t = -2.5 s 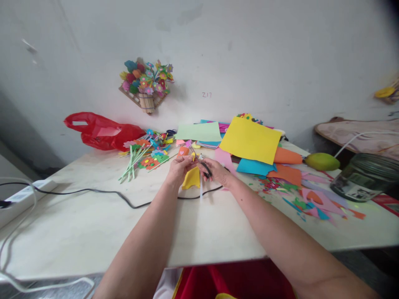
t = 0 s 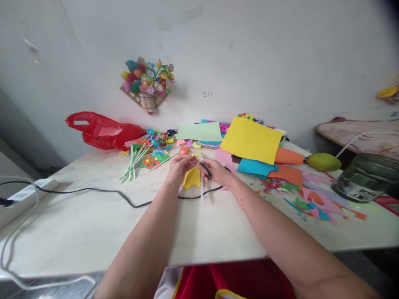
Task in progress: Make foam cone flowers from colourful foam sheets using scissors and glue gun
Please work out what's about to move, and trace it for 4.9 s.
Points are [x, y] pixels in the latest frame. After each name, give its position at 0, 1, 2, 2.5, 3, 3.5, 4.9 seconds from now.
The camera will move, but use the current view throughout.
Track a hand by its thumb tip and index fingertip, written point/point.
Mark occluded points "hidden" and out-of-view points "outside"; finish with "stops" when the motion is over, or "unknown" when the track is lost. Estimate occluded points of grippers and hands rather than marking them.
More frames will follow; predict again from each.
black-handled scissors: [202, 164] [202, 165] [202, 165] [202, 166] [217, 153] [229, 158] [235, 160]
small yellow foam cutout: [192, 158] [192, 158] [191, 158] [191, 158] [191, 157] [192, 158] [202, 159]
left hand: [192, 156]/[190, 158] [191, 156]/[190, 158] [191, 156]/[189, 158] [190, 155]/[188, 157] [190, 155]/[190, 156] [194, 156]/[193, 157] [203, 161]/[201, 159]
right hand: [196, 168]/[199, 170] [196, 167]/[200, 170] [196, 167]/[199, 171] [197, 169]/[202, 172] [214, 159]/[216, 156] [229, 163]/[231, 161] [204, 161]/[201, 160]

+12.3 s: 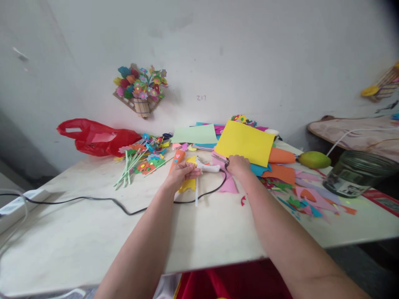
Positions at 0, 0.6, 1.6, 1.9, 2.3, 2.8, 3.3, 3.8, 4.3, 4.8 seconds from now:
black-handled scissors: [226, 161] [212, 156] [200, 168] stops
right hand: [231, 164]/[230, 162] [211, 162]/[210, 159] [196, 171]/[200, 174] [195, 170]/[199, 174] [196, 167]/[200, 173] [195, 167]/[201, 174] [196, 170]/[201, 174] stops

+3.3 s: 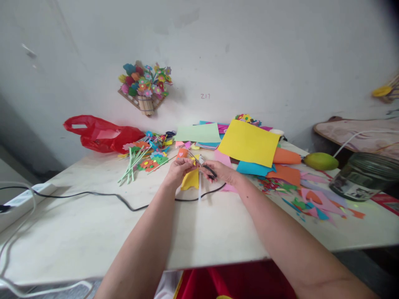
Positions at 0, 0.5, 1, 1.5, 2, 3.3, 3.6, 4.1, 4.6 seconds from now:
black-handled scissors: [203, 165] [203, 165] [203, 165] [203, 166] [203, 166] [216, 155] [234, 155] [231, 157] [235, 161]
left hand: [195, 162]/[192, 164] [194, 162]/[192, 164] [194, 162]/[191, 164] [193, 162]/[190, 164] [192, 161]/[191, 163] [193, 160]/[192, 162] [193, 160]/[193, 161] [198, 162]/[196, 163] [205, 166]/[203, 166]
right hand: [199, 168]/[204, 172] [200, 169]/[204, 172] [200, 171]/[203, 173] [198, 170]/[203, 173] [197, 171]/[203, 172] [211, 159]/[213, 160] [233, 159]/[236, 158] [231, 159]/[231, 158] [203, 162]/[204, 163]

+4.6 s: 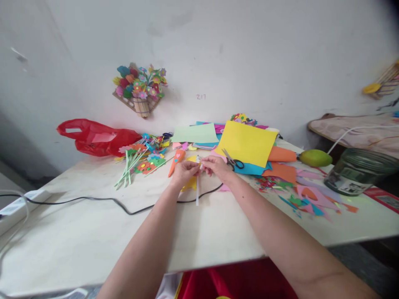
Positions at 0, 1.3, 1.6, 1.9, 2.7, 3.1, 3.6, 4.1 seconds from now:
right hand: [200, 163]/[201, 163] [203, 164]/[204, 163] [202, 165]/[203, 164] [201, 166]/[202, 164] [201, 164]/[200, 161] [199, 164]/[203, 168] [204, 155]/[202, 162] [200, 163]/[202, 166]

